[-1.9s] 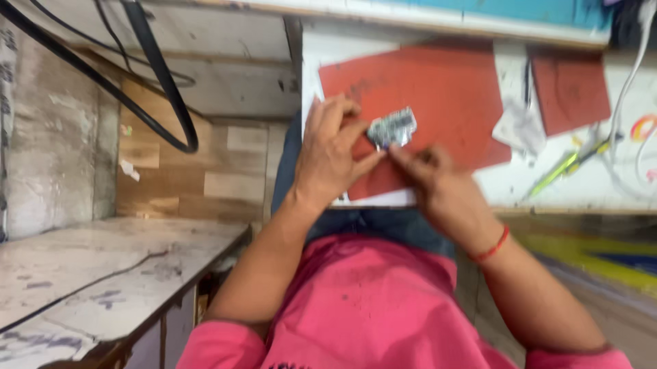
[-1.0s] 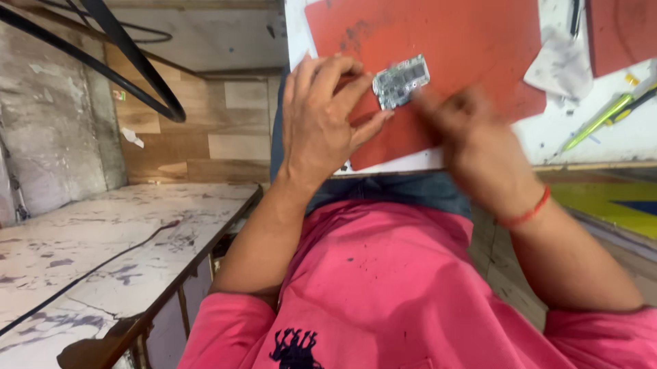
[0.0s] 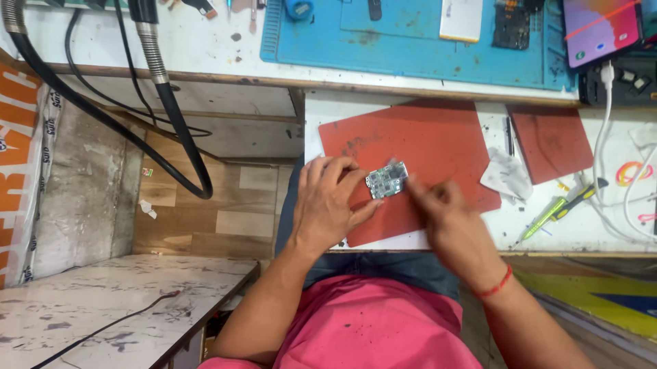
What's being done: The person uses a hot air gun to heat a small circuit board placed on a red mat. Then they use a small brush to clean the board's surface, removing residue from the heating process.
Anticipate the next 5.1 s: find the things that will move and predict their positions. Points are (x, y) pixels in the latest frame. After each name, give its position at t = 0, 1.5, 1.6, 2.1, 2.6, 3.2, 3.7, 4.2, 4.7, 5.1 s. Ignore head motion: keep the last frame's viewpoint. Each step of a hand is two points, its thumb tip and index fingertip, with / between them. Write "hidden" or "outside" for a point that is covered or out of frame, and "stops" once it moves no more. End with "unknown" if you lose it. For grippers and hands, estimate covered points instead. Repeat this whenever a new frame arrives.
small green circuit board: (387, 180) (388, 193) (386, 192) (389, 194) (392, 190) (389, 190) (393, 186) (394, 183) (395, 184) (390, 188)
left hand: (375, 205)/(362, 175) (375, 217)/(358, 187) (377, 218)/(358, 189) (378, 218)/(363, 190) (379, 211)/(364, 183) stops
right hand: (430, 222)/(407, 192) (430, 238)/(403, 198) (429, 231)/(409, 195) (428, 235)/(405, 205) (426, 226)/(400, 195) (426, 229)/(409, 193) (428, 226)/(409, 194) (427, 226)/(406, 194) (426, 220)/(405, 190) (428, 221)/(408, 190)

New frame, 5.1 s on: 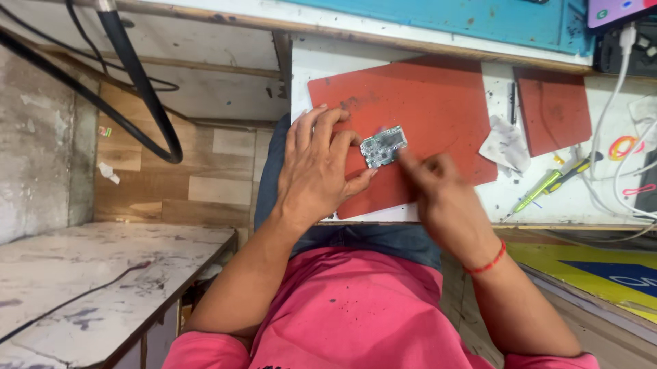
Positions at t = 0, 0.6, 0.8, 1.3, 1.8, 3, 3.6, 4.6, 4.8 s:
small green circuit board: (384, 148) (382, 145) (384, 136) (384, 147) (386, 153) (398, 131) (388, 150) stops
left hand: (369, 172)/(355, 138) (367, 165)/(351, 125) (372, 173)/(359, 131) (371, 173)/(358, 146) (372, 174)/(362, 145) (376, 164)/(362, 133) (372, 176)/(357, 144) stops
right hand: (424, 185)/(404, 151) (410, 183)/(386, 150) (417, 186)/(393, 153) (417, 192)/(399, 162) (425, 196)/(402, 161) (433, 185)/(410, 151) (426, 198)/(402, 165) (423, 195)/(400, 161) (419, 198)/(398, 162)

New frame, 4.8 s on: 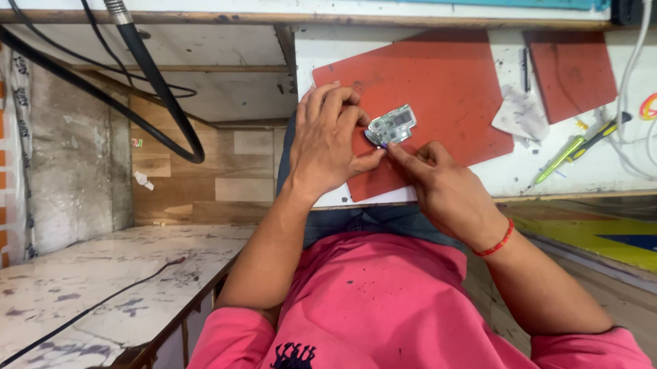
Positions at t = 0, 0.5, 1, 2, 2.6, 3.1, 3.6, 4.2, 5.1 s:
right hand: (426, 172)/(402, 137) (426, 166)/(401, 135) (412, 171)/(388, 134) (446, 174)/(421, 136) (452, 166)/(425, 129) (440, 167)/(412, 132) (424, 164)/(403, 129) (434, 162)/(418, 127) (435, 161)/(410, 128)

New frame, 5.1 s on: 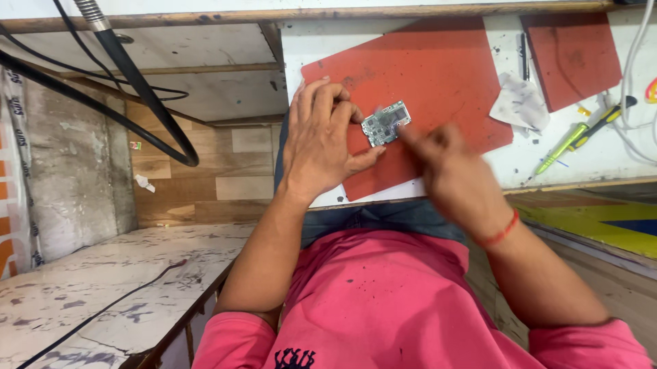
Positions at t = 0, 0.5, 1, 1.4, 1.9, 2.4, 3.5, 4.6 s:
right hand: (429, 159)/(402, 126) (433, 157)/(413, 127) (428, 159)/(403, 122) (424, 170)/(392, 135) (419, 161)/(393, 128) (423, 158)/(399, 128) (422, 166)/(394, 131) (427, 159)/(402, 123)

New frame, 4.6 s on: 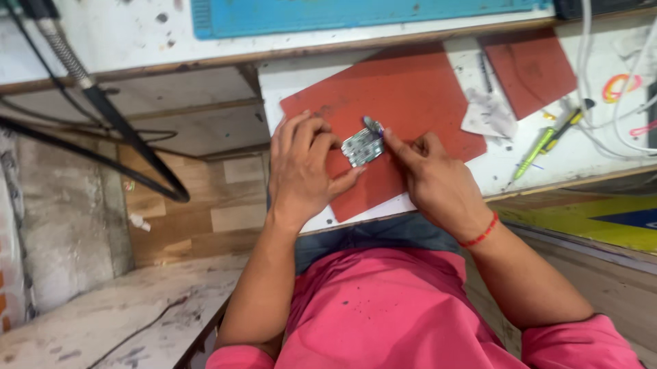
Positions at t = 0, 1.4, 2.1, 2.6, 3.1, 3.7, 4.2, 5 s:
left hand: (358, 168)/(336, 143) (355, 170)/(339, 140) (354, 168)/(336, 139) (355, 168)/(335, 138) (364, 165)/(336, 136) (364, 165)/(335, 137) (360, 162)/(331, 130) (357, 177)/(333, 150)

